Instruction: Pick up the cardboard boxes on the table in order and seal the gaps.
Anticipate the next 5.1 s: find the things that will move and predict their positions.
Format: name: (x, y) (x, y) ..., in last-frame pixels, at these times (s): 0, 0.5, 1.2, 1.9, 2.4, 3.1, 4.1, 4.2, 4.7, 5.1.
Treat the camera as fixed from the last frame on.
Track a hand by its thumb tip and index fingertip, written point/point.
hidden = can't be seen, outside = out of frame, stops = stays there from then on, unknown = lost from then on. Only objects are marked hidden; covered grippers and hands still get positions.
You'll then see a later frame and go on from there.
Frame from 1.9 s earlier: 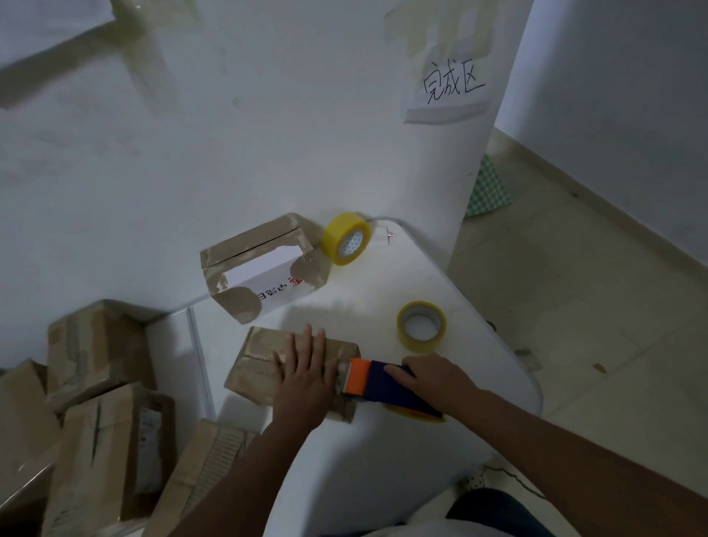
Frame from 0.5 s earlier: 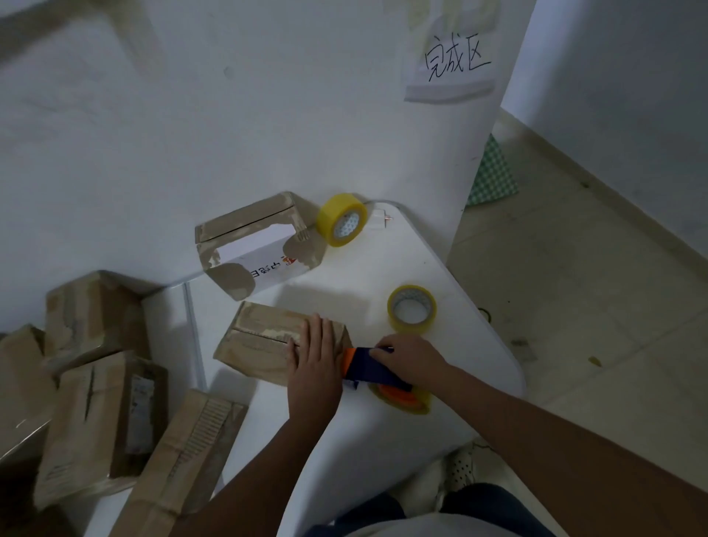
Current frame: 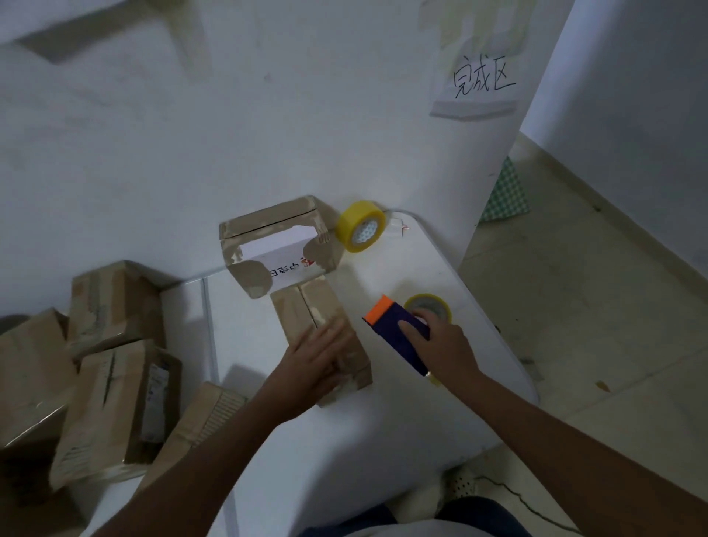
small brown cardboard box: (320, 335) (319, 335) (319, 340) (312, 322) stops
orange and blue tape dispenser: (403, 333) (350, 330) (354, 329) (358, 342) (368, 349) (389, 349) (391, 353) (387, 358) (377, 359) (377, 362)
left hand: (342, 372)/(350, 332) (348, 383)/(360, 378) (331, 392)/(289, 339) (302, 320)/(320, 329) (315, 341)/(328, 344) (257, 350)/(267, 353) (288, 361)/(286, 371) (284, 359)/(281, 370) (275, 351)/(276, 360) (250, 346)/(267, 357)
right hand: (403, 321)/(411, 312) (351, 344)/(350, 308) (360, 326)/(356, 304) (365, 323)/(359, 317) (368, 316)/(369, 332) (376, 324)/(404, 337) (372, 331)/(409, 340) (369, 334)/(405, 346) (361, 340)/(397, 352) (363, 340)/(398, 351)

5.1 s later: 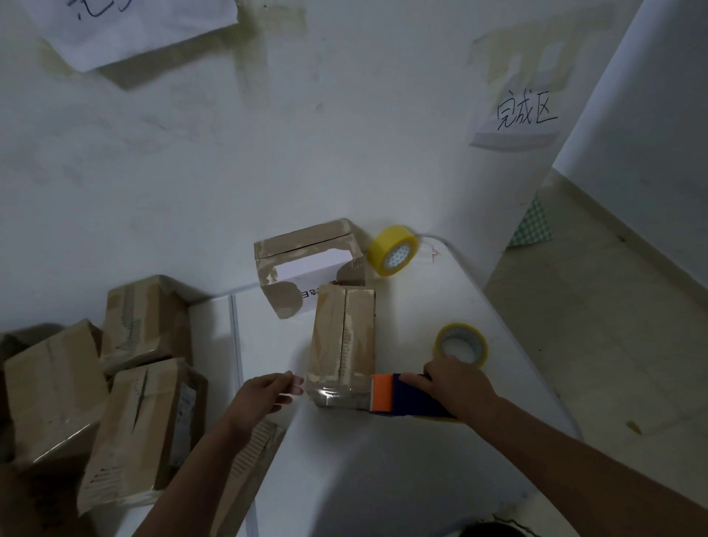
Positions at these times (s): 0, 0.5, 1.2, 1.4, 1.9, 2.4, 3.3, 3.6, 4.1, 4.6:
orange and blue tape dispenser: (416, 396) (415, 398) (433, 402) (436, 404) (438, 405) (449, 406) (443, 390) (435, 405) (447, 409) (447, 409)
left hand: (286, 372)/(301, 384) (338, 365)/(351, 334) (361, 366)/(363, 336) (362, 367)/(364, 336) (362, 368)/(363, 336) (364, 369)/(360, 343) (379, 381)/(380, 377) (377, 382)/(379, 377) (365, 367)/(371, 352) (367, 394)/(365, 352)
right hand: (402, 372)/(438, 386) (400, 374)/(437, 391) (428, 381)/(459, 392) (432, 381)/(460, 396) (433, 382)/(462, 397) (445, 385)/(465, 391) (444, 394)/(442, 371) (427, 400)/(428, 390) (394, 384)/(389, 391) (395, 381)/(386, 385)

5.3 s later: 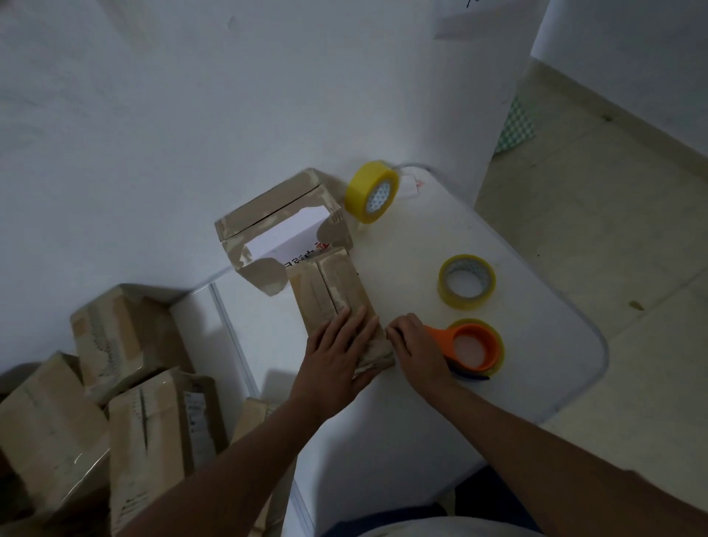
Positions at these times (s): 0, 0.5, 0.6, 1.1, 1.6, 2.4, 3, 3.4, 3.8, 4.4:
small brown cardboard box: (337, 310) (337, 311) (337, 312) (336, 313) (336, 321) (347, 322) stops
left hand: (378, 366)/(369, 318) (376, 367)/(368, 318) (377, 368)/(369, 318) (376, 379)/(370, 318) (281, 323)/(289, 316) (312, 386)/(317, 384) (314, 373)/(320, 374) (323, 370)/(321, 364) (296, 386)/(303, 371) (327, 385)/(327, 347)
right hand: (390, 327)/(390, 337) (393, 335)/(386, 322) (403, 340)/(391, 328) (379, 356)/(382, 327) (355, 363)/(342, 328) (328, 378)/(335, 334) (334, 378)/(334, 333) (335, 381)/(335, 334) (338, 382)/(338, 333) (337, 381)/(342, 336)

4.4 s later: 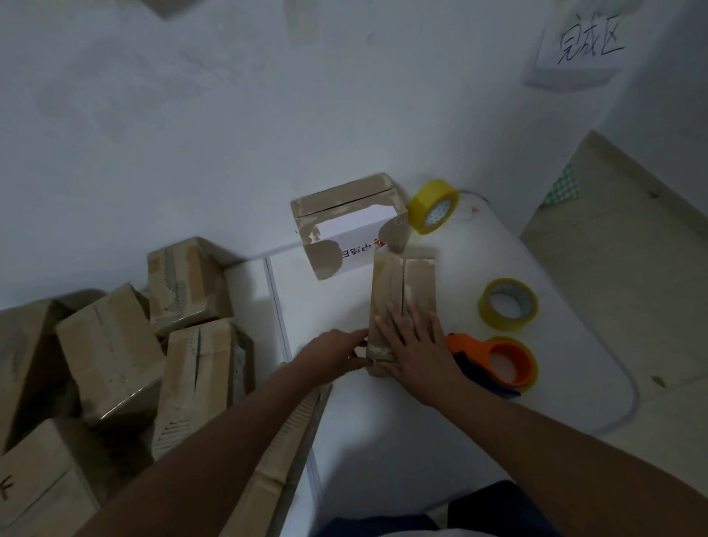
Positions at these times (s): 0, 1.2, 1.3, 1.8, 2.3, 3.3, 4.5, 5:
small brown cardboard box: (403, 312) (362, 302) (361, 296) (367, 314) (377, 335) (396, 300) (395, 294) (395, 294)
orange and blue tape dispenser: (494, 364) (494, 364) (494, 364) (494, 364) (499, 361) (493, 337) (477, 330) (497, 324)
left hand: (369, 364)/(373, 330) (358, 330)/(381, 285) (356, 329)/(378, 285) (351, 318)/(352, 295) (392, 323)/(383, 292) (411, 343)/(412, 305) (421, 323)/(429, 328) (359, 330)/(358, 338)
right hand: (380, 361)/(389, 323) (453, 316)/(468, 296) (448, 304)/(462, 286) (410, 292)/(412, 280) (443, 340)/(437, 343) (526, 328)/(520, 339) (475, 296)/(511, 325) (488, 297)/(518, 311)

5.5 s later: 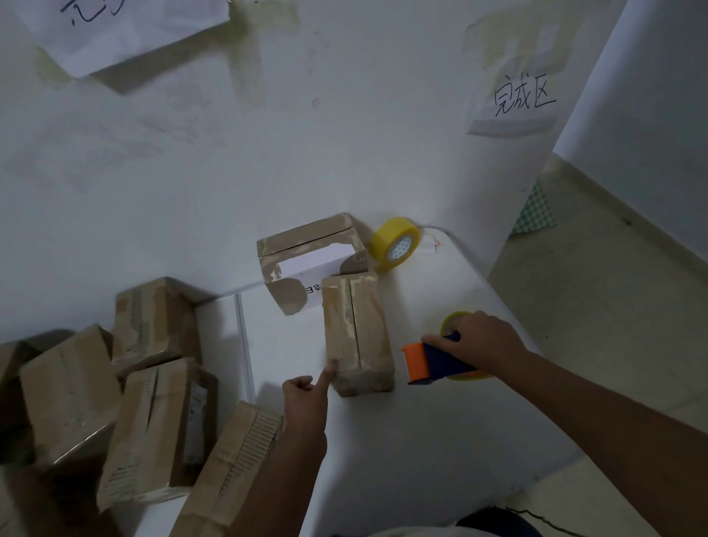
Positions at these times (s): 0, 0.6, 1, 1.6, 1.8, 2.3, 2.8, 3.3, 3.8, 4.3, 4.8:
small brown cardboard box: (357, 333) (357, 333) (357, 333) (357, 333) (353, 326) (353, 326) (346, 327) (343, 329) (342, 328) (346, 330) (347, 332)
orange and blue tape dispenser: (445, 359) (430, 373) (425, 374) (423, 373) (425, 374) (436, 378) (452, 376) (444, 368) (463, 372) (460, 387) (459, 391)
left hand: (331, 365)/(315, 380) (321, 357)/(300, 364) (287, 357)/(300, 367) (304, 331)/(300, 312) (368, 343)/(371, 318) (367, 350)/(371, 321) (365, 352)/(364, 325) (378, 355)/(380, 353) (378, 355)/(380, 354) (383, 364)/(385, 363) (382, 357)/(386, 335)
right hand: (425, 333)/(461, 343) (427, 366)/(401, 340) (422, 364)/(400, 339) (405, 353)/(434, 356) (403, 353)/(428, 352) (425, 354)/(455, 362) (441, 350)/(476, 363) (438, 347)/(454, 337) (463, 352)/(474, 329) (424, 367)/(425, 366) (404, 369)/(405, 373)

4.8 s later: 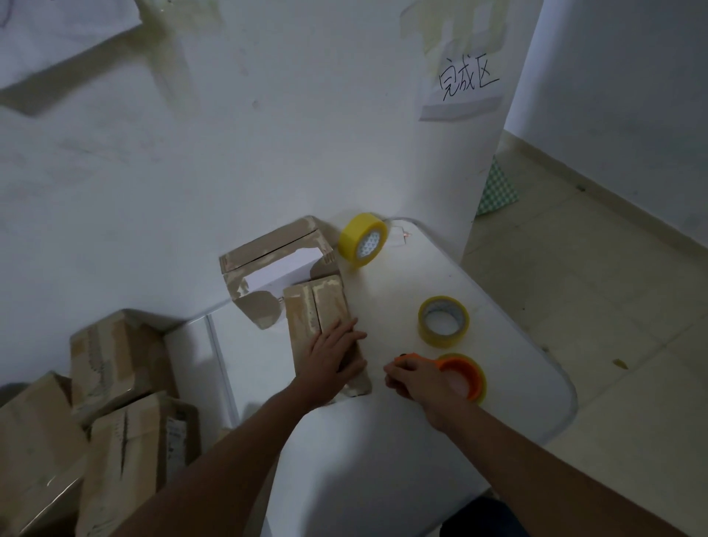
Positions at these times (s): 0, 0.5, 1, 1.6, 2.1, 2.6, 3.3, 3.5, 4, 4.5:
small brown cardboard box: (325, 338) (327, 363) (328, 363) (328, 361) (328, 360) (328, 361) (329, 361) (329, 362) (332, 363) (342, 364)
left hand: (363, 359)/(364, 336) (363, 392)/(360, 355) (367, 423)/(359, 364) (361, 412)/(361, 369) (359, 413)/(360, 368) (358, 417)/(358, 368) (352, 421)/(357, 370) (364, 412)/(363, 362) (275, 429)/(292, 425) (288, 423)/(293, 418)
right hand: (386, 367)/(388, 372) (396, 389)/(396, 396) (394, 380)/(394, 391) (374, 375)/(378, 383) (364, 384)/(366, 375) (382, 388)/(366, 362) (358, 408)/(369, 381) (378, 406)/(375, 384) (320, 429)/(313, 380) (321, 421)/(321, 379)

